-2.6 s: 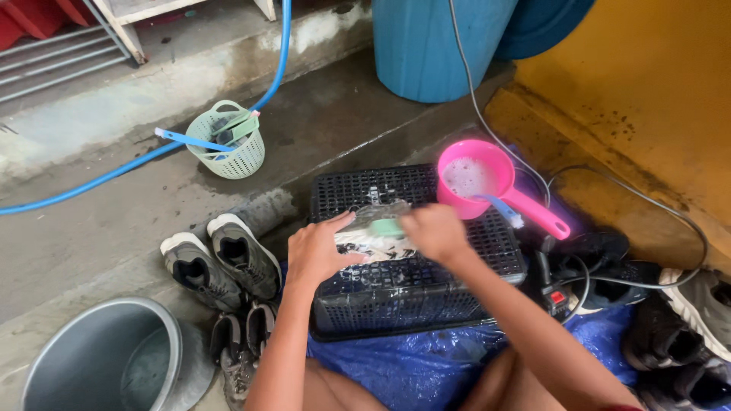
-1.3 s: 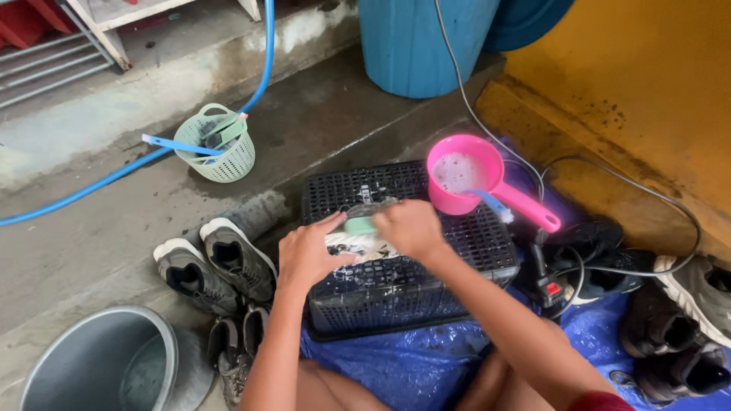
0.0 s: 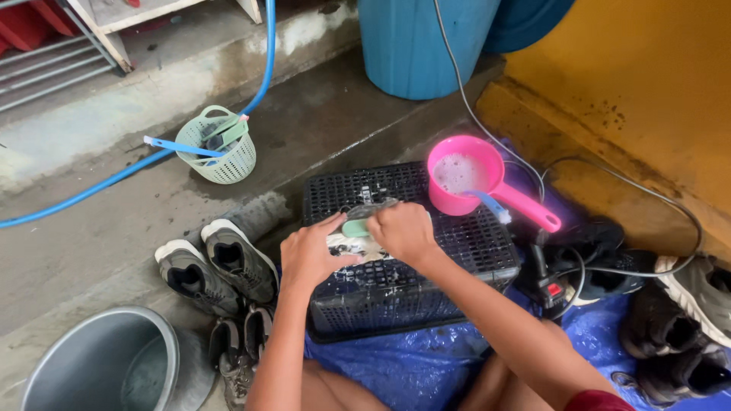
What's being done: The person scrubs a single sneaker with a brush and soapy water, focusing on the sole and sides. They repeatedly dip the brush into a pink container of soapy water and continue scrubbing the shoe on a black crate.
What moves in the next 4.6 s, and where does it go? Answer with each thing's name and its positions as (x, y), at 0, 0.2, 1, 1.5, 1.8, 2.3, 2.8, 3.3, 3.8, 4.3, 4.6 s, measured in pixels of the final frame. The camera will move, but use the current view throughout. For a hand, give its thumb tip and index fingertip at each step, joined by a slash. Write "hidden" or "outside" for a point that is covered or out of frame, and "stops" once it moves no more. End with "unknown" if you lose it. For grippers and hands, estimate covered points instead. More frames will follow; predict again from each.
soapy grey sneaker with white sole: (359, 243) (363, 233) (365, 237) (358, 210) (364, 213) (363, 234) (363, 222) (364, 240) (378, 259) stops
mint green scrub brush: (359, 228) (402, 217) (388, 224) (419, 189) (418, 189) (416, 189) (413, 206) (371, 223) (357, 166) (361, 171) (353, 168)
left hand: (359, 260)/(347, 215) (351, 260)/(341, 215) (353, 261)/(344, 217) (369, 238)/(322, 212) (383, 253)/(362, 215) (369, 254)/(380, 225) (380, 247)/(344, 202) (339, 210)/(334, 193) (360, 222)/(343, 190) (368, 225)/(344, 188) (365, 225)/(348, 186)
right hand: (371, 218)/(390, 233) (414, 221)/(431, 230) (402, 224)/(419, 233) (437, 209)/(441, 191) (443, 187)/(458, 179) (418, 218)/(417, 193) (415, 220)/(420, 200) (381, 245)/(376, 220) (350, 190)/(365, 164) (359, 197)/(369, 171) (353, 190)/(360, 166)

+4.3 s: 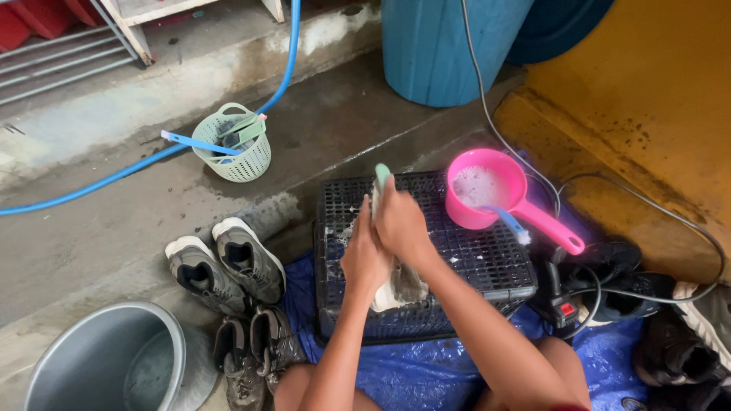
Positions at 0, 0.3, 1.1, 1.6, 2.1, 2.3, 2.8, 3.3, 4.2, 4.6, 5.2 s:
soapy grey sneaker with white sole: (397, 272) (398, 269) (382, 253) (396, 273) (395, 258) (399, 270) (396, 273) (391, 248) (402, 263) (402, 260) (401, 269)
mint green scrub brush: (383, 178) (374, 175) (385, 195) (382, 180) (389, 175) (386, 177) (382, 184) (396, 213) (387, 179) stops
right hand: (379, 205)/(390, 179) (373, 197)/(381, 173) (379, 225)/(387, 197) (381, 206)/(389, 181) (391, 192)/(391, 184) (387, 199)/(392, 176) (384, 208)/(389, 184) (401, 240)/(401, 215) (393, 189)/(393, 187) (393, 186)/(394, 189) (387, 191)/(388, 189)

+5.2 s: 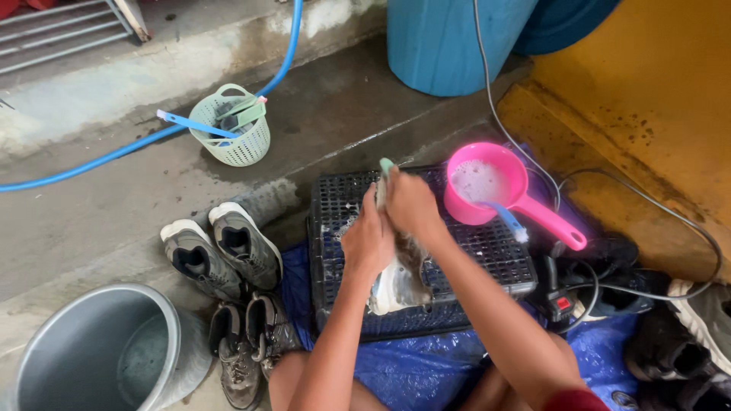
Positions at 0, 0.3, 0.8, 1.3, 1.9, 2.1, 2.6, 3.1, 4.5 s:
soapy grey sneaker with white sole: (401, 260) (400, 262) (398, 262) (400, 256) (400, 254) (392, 255) (396, 254) (397, 253) (387, 243)
mint green scrub brush: (386, 170) (384, 168) (378, 170) (386, 174) (387, 165) (394, 181) (386, 169) (385, 163) (405, 206)
right hand: (389, 181)/(390, 179) (390, 183)/(390, 175) (386, 186)/(382, 172) (393, 189)/(391, 184) (393, 175)/(391, 170) (398, 200)/(396, 189) (389, 176)/(395, 191) (388, 175)/(386, 164) (405, 229)/(410, 207)

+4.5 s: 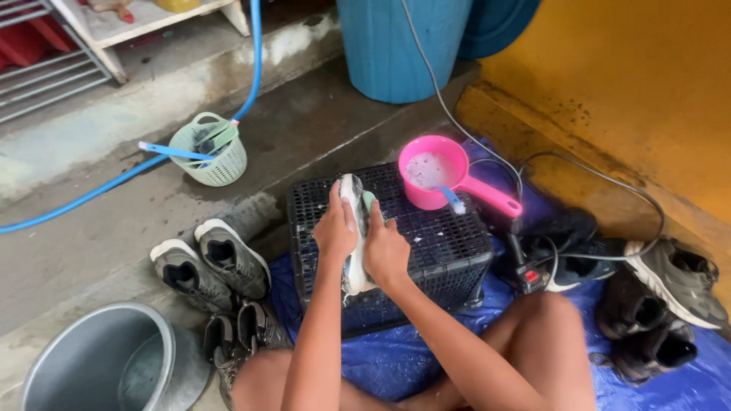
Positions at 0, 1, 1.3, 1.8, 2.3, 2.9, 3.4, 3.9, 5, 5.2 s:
soapy grey sneaker with white sole: (356, 237) (357, 235) (364, 235) (362, 236) (363, 234) (342, 165) (343, 171) (347, 175) (379, 181) (382, 176)
mint green scrub brush: (369, 202) (365, 197) (355, 166) (348, 158) (348, 162) (355, 109) (439, 165) (428, 156) (363, 159) (392, 137)
left hand: (343, 202)/(336, 181) (345, 196)/(338, 180) (351, 200)/(340, 179) (350, 199)/(341, 178) (351, 199)/(341, 176) (346, 183)/(314, 116) (368, 177)/(334, 123) (379, 172)/(332, 138) (402, 171)/(383, 148) (408, 168)/(379, 145)
right hand: (370, 222)/(375, 203) (368, 214)/(371, 197) (360, 174)/(361, 175) (353, 170)/(352, 160) (353, 170)/(352, 162) (336, 127)/(346, 97) (432, 176)/(454, 170) (443, 145)/(431, 143) (372, 134)/(388, 146) (402, 116)/(416, 130)

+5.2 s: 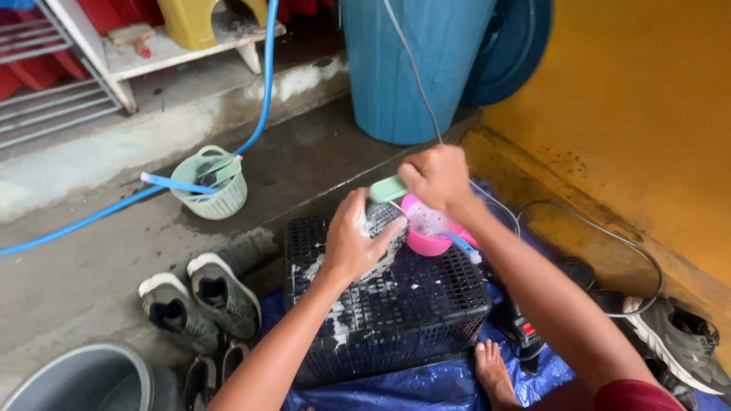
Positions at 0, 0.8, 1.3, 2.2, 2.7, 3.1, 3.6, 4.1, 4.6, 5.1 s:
soapy grey sneaker with white sole: (382, 228) (376, 250) (372, 232) (382, 232) (376, 251) (371, 251) (371, 236) (360, 241) (381, 242) (385, 260)
mint green scrub brush: (392, 187) (350, 220) (383, 193) (363, 205) (364, 213) (356, 219) (379, 187) (381, 194) (374, 218) (399, 237)
left hand: (408, 222)/(379, 197) (385, 220)/(371, 201) (387, 220)/(361, 195) (403, 234)/(392, 208) (387, 230)/(376, 197) (378, 231)/(362, 204) (384, 219)/(369, 194) (368, 232)/(357, 204) (400, 239)/(388, 213) (400, 272)/(399, 231)
right hand: (403, 168)/(416, 181) (359, 195)/(380, 208) (395, 168)/(412, 183) (373, 179)/(387, 190) (376, 187)/(395, 199) (371, 187)/(388, 206) (397, 165)/(410, 184) (403, 172)/(407, 196) (391, 186)/(405, 208) (422, 213)/(433, 233)

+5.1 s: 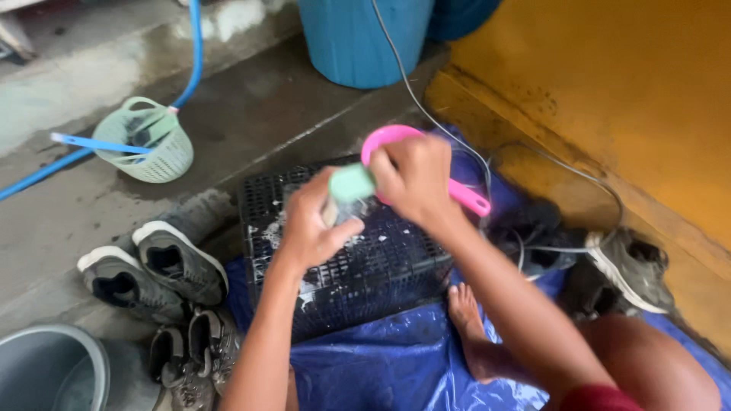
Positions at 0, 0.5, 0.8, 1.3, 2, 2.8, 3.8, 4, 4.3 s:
soapy grey sneaker with white sole: (343, 210) (339, 198) (298, 201) (342, 207) (342, 207) (330, 216) (302, 209) stops
mint green scrub brush: (355, 183) (347, 217) (342, 219) (374, 180) (377, 182) (340, 238) (351, 217) (345, 236) (357, 216)
left hand: (361, 222)/(357, 177) (363, 231)/(362, 186) (365, 234)/(367, 190) (364, 229)/(355, 185) (354, 229)/(351, 185) (363, 230)/(366, 195) (369, 249)/(369, 198) (380, 242)/(374, 205) (364, 243)/(368, 197)
right hand: (379, 154)/(393, 176) (358, 179)/(379, 202) (362, 179)/(376, 205) (395, 154)/(413, 174) (391, 156)/(404, 163) (355, 194)/(371, 204) (372, 179)/(383, 193) (364, 191)/(377, 202) (385, 176)/(396, 191)

